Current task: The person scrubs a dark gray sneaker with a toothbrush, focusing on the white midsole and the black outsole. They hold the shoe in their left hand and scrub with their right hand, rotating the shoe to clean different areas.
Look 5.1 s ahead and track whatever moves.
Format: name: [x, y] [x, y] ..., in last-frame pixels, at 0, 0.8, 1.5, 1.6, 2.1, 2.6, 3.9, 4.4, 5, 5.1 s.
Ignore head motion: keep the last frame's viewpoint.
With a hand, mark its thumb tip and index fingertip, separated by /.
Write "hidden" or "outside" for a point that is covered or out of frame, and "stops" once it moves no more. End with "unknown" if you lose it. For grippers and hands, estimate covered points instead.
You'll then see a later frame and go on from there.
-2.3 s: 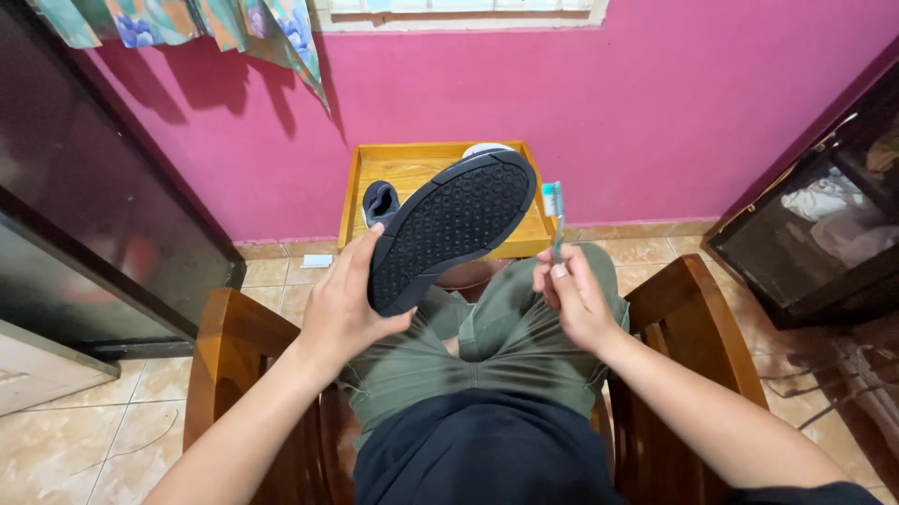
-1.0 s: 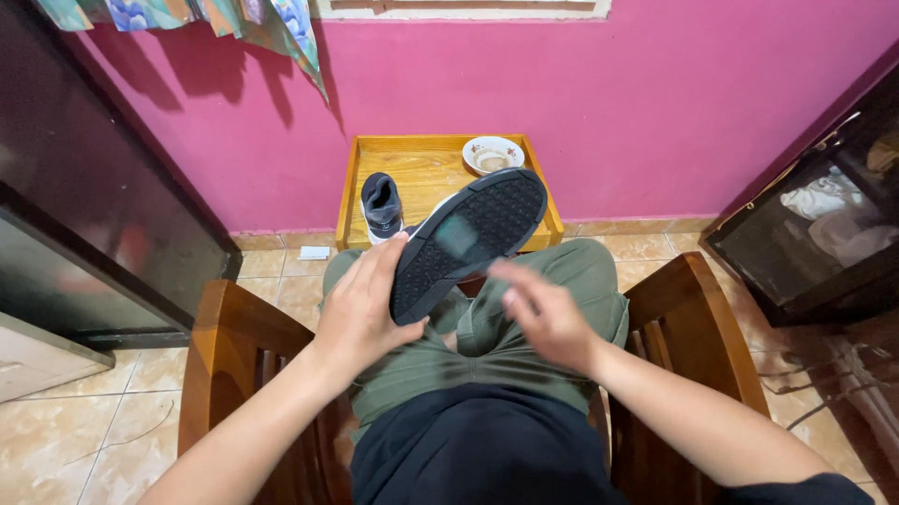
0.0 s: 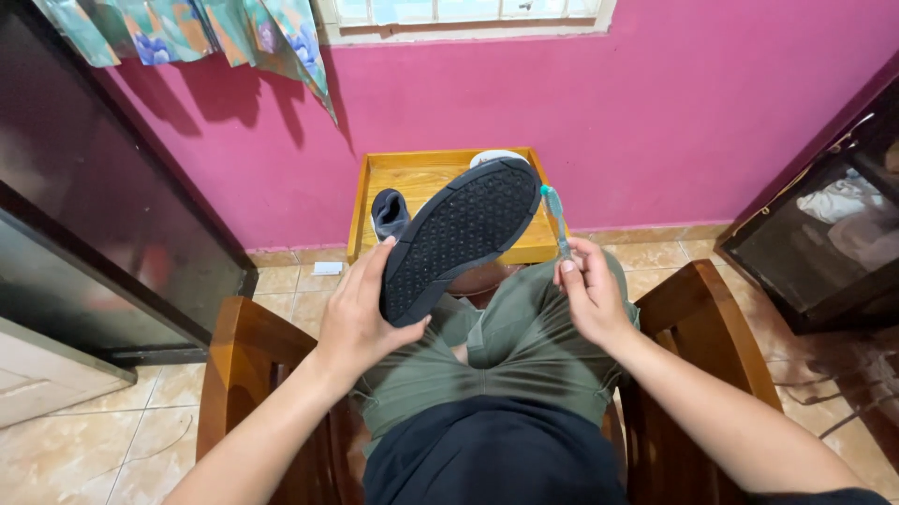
dark gray sneaker: [457, 236] [456, 233] [443, 249] [443, 249] [448, 251] [456, 262] [460, 240] [448, 228] stops
teal and gray toothbrush: [560, 229] [550, 246] [553, 250] [554, 250] [529, 265] [521, 268] [498, 260] [507, 255] [516, 242] [504, 269]
left hand: [424, 316]/[392, 242] [421, 313]/[390, 240] [402, 303]/[405, 254] [399, 303]/[405, 256] [407, 302]/[416, 258] [404, 318]/[430, 267] [424, 324]/[401, 239] [426, 320]/[385, 232] [434, 328]/[386, 233] [437, 328]/[386, 233]
right hand: [571, 263]/[566, 240] [564, 270]/[554, 253] [563, 272]/[548, 257] [561, 273]/[547, 258] [543, 288]/[526, 277] [536, 297]/[520, 285] [514, 303]/[503, 297] [533, 282]/[522, 258] [545, 271]/[532, 248] [525, 292]/[513, 276]

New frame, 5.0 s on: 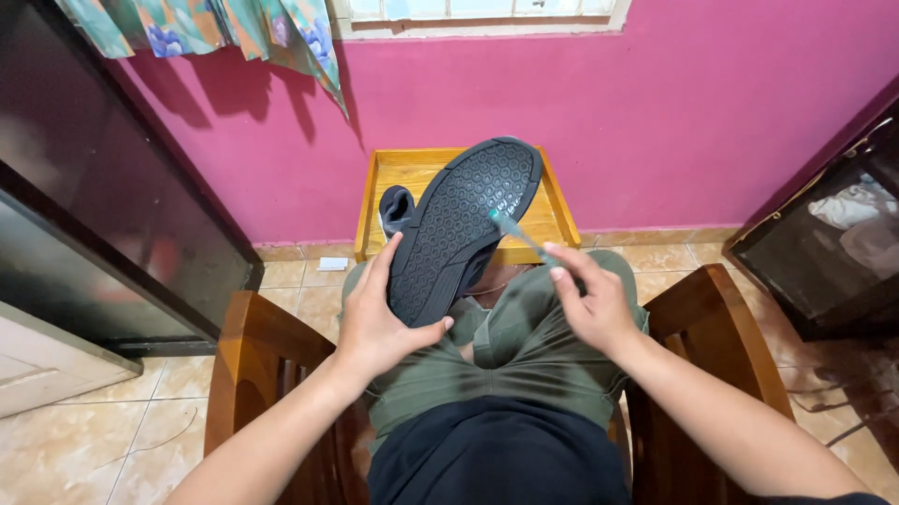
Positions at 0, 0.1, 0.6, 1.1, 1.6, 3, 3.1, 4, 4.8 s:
dark gray sneaker: [461, 224] [461, 224] [464, 212] [465, 224] [475, 227] [465, 225] [466, 232] [468, 228] [479, 237]
teal and gray toothbrush: [528, 243] [516, 269] [519, 257] [473, 307] [563, 218] [546, 237] [519, 266] [600, 206] [581, 242]
right hand: [557, 273]/[545, 249] [537, 294]/[525, 277] [549, 288]/[534, 266] [509, 325]/[491, 310] [582, 260]/[573, 227] [562, 278]/[556, 255] [544, 297]/[537, 276] [608, 242]/[601, 232] [591, 261]/[590, 253]

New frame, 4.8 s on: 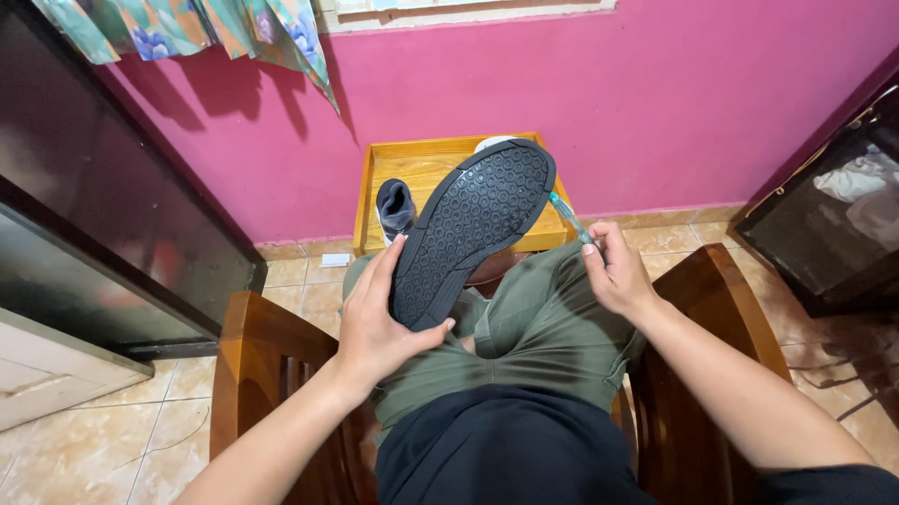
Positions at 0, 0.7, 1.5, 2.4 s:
dark gray sneaker: [471, 227] [472, 230] [475, 231] [442, 231]
teal and gray toothbrush: [577, 227] [578, 232] [576, 227] [545, 205]
left hand: [450, 324]/[402, 236] [451, 325]/[406, 237] [441, 311]/[409, 242] [418, 287]/[417, 244]
right hand: [588, 247]/[587, 238] [582, 251]/[582, 243] [588, 247]/[586, 229] [565, 244]/[561, 221]

